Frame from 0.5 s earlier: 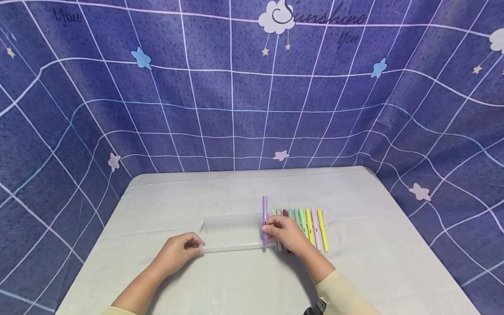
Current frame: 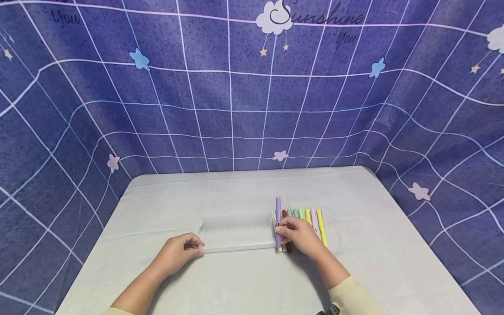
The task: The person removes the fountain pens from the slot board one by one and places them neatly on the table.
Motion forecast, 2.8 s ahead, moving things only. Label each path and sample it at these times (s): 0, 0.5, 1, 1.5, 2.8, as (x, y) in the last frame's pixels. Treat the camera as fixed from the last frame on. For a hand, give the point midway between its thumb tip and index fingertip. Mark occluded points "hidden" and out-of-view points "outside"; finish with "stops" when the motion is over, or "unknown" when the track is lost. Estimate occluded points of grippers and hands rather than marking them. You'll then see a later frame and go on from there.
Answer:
purple fountain pen: (278, 221) (293, 222) (311, 221) (328, 223) (327, 231)
right hand: (271, 229) (286, 228) (303, 226) (320, 226) (325, 235)

